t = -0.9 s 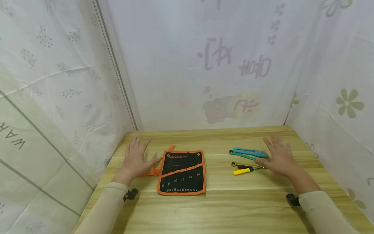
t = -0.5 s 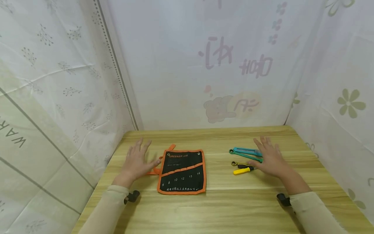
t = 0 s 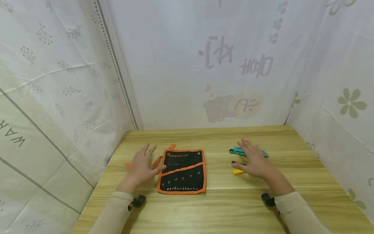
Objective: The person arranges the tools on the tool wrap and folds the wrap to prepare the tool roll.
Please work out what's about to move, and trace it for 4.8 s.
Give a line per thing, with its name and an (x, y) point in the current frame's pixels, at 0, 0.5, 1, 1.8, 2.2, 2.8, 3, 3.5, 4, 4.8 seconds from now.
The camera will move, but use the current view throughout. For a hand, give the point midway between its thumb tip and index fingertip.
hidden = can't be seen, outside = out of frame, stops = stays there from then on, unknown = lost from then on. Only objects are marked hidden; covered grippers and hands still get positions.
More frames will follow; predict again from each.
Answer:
left hand: (156, 157) (161, 162) (166, 172) (170, 183) (169, 182) (166, 178) (165, 174) (163, 171) (165, 173) (175, 184)
right hand: (232, 154) (215, 160) (204, 167) (196, 169) (197, 173) (199, 180) (199, 182) (200, 187) (198, 175) (200, 166)

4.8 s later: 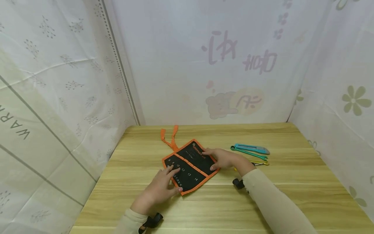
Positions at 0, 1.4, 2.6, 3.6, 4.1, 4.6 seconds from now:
black tool wrap with orange trim: (191, 166) (192, 173) (195, 181) stops
left hand: (176, 179) (177, 184) (177, 190) (195, 198) (198, 200) (198, 200)
right hand: (201, 162) (205, 180) (209, 192) (219, 174) (234, 161) (242, 154)

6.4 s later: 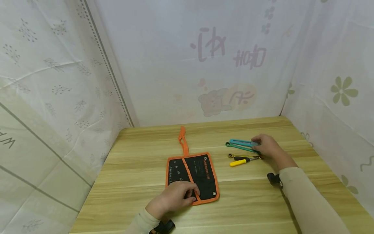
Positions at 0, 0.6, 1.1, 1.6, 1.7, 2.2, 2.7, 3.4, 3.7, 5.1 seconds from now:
blue utility knife: (247, 143) (246, 143) (247, 142) (247, 141) (247, 141) (245, 143) (241, 148) (234, 157) (230, 162) (219, 182)
right hand: (248, 144) (248, 145) (249, 145) (249, 144) (249, 144) (248, 146) (244, 151) (237, 161) (233, 165) (222, 182)

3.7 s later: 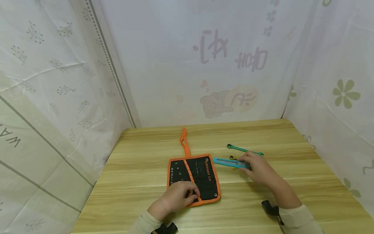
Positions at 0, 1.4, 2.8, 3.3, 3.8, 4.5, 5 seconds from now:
blue utility knife: (231, 163) (221, 183) (211, 195) (211, 195) (210, 195) (207, 197) (205, 197)
right hand: (235, 167) (223, 183) (211, 196) (215, 195) (218, 196) (213, 199) (210, 199)

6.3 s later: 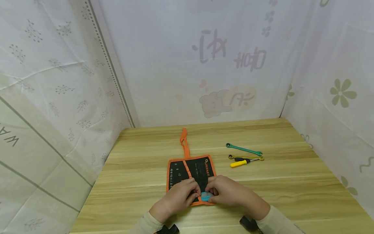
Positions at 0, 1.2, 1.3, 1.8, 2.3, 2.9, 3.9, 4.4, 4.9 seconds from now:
right hand: (202, 200) (202, 200) (202, 200) (202, 199) (204, 195) (212, 182) (235, 157) (243, 152) (246, 149)

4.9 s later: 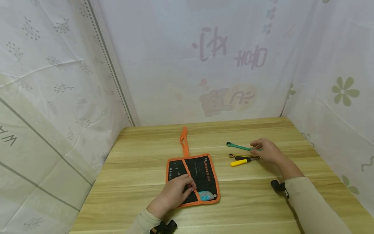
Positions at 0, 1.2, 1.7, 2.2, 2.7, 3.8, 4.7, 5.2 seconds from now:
green ratchet wrench: (244, 148) (245, 149) (246, 146) (247, 146) (247, 145) (243, 150) (233, 162) (226, 168)
right hand: (247, 148) (252, 153) (251, 148) (250, 149) (250, 148) (247, 153) (236, 165) (230, 171)

